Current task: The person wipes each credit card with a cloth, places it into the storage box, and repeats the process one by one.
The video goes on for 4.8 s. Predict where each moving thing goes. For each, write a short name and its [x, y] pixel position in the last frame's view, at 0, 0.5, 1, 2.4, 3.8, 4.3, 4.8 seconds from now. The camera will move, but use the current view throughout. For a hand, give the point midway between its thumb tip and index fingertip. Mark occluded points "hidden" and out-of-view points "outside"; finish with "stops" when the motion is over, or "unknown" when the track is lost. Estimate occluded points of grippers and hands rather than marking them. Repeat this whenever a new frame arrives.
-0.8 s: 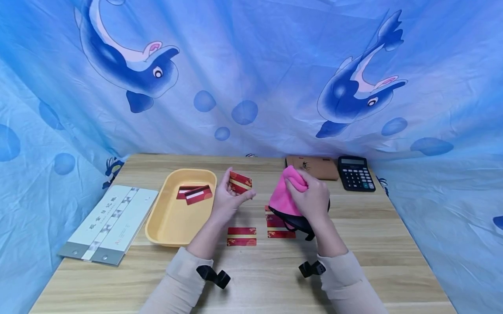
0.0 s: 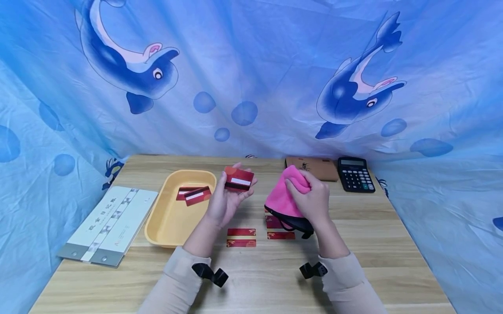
pink cloth with black edge: [286, 197] [282, 199] [280, 201] [276, 197] [286, 195] [294, 198] [297, 201]
red credit card: [239, 179] [251, 182] [259, 180] [262, 181] [241, 175] [210, 176] [196, 184]
left hand: [229, 167] [238, 175] [240, 179] [246, 184] [221, 177] [190, 175] [176, 185]
right hand: [287, 176] [282, 180] [278, 180] [271, 176] [285, 175] [295, 177] [300, 180]

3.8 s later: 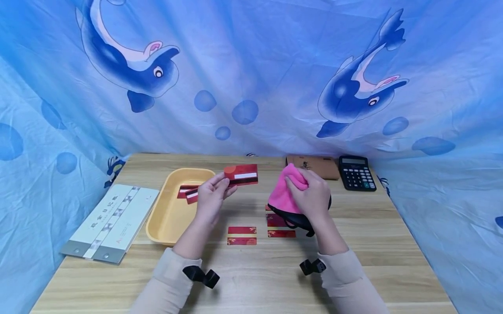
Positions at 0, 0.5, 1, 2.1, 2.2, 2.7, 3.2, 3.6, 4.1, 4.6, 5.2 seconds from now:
pink cloth with black edge: [287, 194] [295, 198] [297, 200] [302, 202] [302, 202] [307, 204] [311, 209] [311, 210] [314, 211] [311, 211] [294, 203]
red credit card: [241, 174] [211, 175] [196, 184] [193, 194] stops
red credit card: [270, 212] [270, 212] [270, 212] [270, 212] [270, 212] [270, 212] [270, 212] [277, 216] [276, 218] [270, 211] [274, 193]
left hand: [222, 176] [191, 173] [177, 184] [182, 179] [192, 177] [246, 194] [265, 209] [270, 213] [269, 214] [260, 205] [259, 184]
right hand: [286, 174] [296, 176] [300, 179] [305, 181] [305, 181] [310, 185] [313, 189] [314, 191] [317, 193] [314, 193] [294, 182]

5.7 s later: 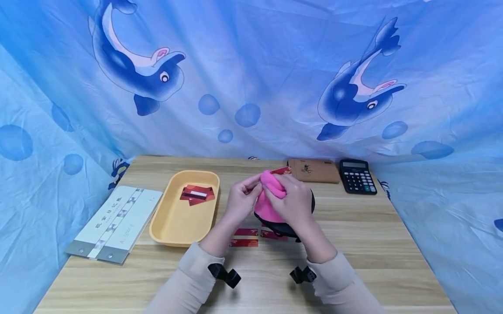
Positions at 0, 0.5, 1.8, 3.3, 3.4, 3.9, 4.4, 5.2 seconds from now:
pink cloth with black edge: [270, 201] [269, 201] [286, 195] [274, 201] [272, 201] [277, 195] [264, 200] [286, 195]
red credit card: [281, 172] [276, 171] [241, 180] [262, 183] [262, 181] [262, 181] [272, 174] [252, 180]
left hand: [260, 180] [256, 180] [238, 177] [253, 185] [255, 186] [248, 184] [253, 182] [235, 181]
right hand: [265, 183] [262, 182] [287, 175] [270, 183] [265, 184] [274, 177] [254, 185] [284, 176]

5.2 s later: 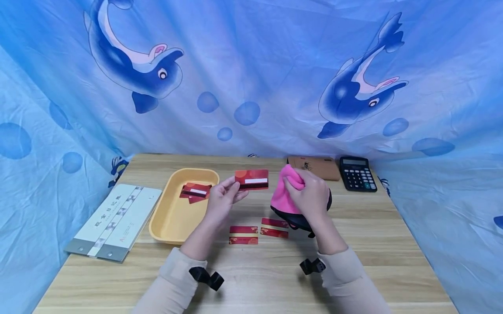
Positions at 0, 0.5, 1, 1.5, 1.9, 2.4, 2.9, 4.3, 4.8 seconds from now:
pink cloth with black edge: [286, 194] [295, 196] [299, 199] [299, 200] [299, 200] [300, 200] [303, 202] [306, 205] [306, 206]
red credit card: [251, 179] [229, 172] [205, 174] [199, 185] [197, 188] [201, 196] stops
left hand: [235, 180] [211, 174] [186, 176] [181, 187] [179, 185] [179, 181] [212, 184] [240, 235] [241, 235]
right hand: [284, 175] [295, 176] [301, 179] [301, 179] [301, 179] [302, 179] [307, 181] [308, 184] [307, 186]

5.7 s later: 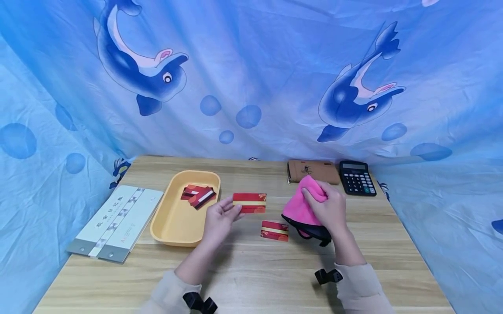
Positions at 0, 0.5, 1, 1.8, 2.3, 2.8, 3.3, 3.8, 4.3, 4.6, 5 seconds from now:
pink cloth with black edge: [302, 206] [288, 201] [281, 197] [276, 198] [268, 201] [286, 198] [286, 197] [286, 196] [282, 198] [279, 201] [278, 200]
red credit card: [249, 203] [253, 180] [268, 178] [263, 183] [259, 185] [251, 186] [246, 187] [243, 183] [254, 183] [256, 184] [262, 184]
left hand: [234, 202] [238, 177] [253, 180] [252, 185] [252, 188] [235, 182] [244, 184] [235, 174] [239, 180] [239, 182] [246, 186]
right hand: [304, 187] [287, 182] [278, 178] [271, 179] [266, 181] [286, 179] [288, 177] [287, 177] [283, 178] [278, 181] [275, 180]

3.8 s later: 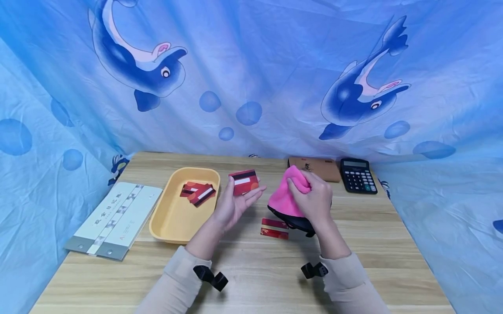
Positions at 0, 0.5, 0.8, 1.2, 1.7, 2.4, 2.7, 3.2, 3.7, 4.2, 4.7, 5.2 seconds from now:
pink cloth with black edge: [287, 196] [283, 198] [280, 201] [279, 200] [265, 201] [268, 200] [264, 200] [282, 196] [295, 198] [300, 200] stops
red credit card: [244, 182] [254, 182] [256, 183] [263, 183] [275, 175] [265, 177] [256, 180] [256, 180] [231, 173] [203, 174] [201, 186] [201, 188]
left hand: [236, 173] [240, 179] [239, 181] [246, 185] [252, 185] [251, 183] [250, 184] [238, 181] [214, 175] [185, 175] [185, 186] [184, 187]
right hand: [289, 176] [285, 178] [279, 181] [277, 180] [257, 183] [261, 182] [261, 181] [282, 178] [295, 178] [302, 180] stops

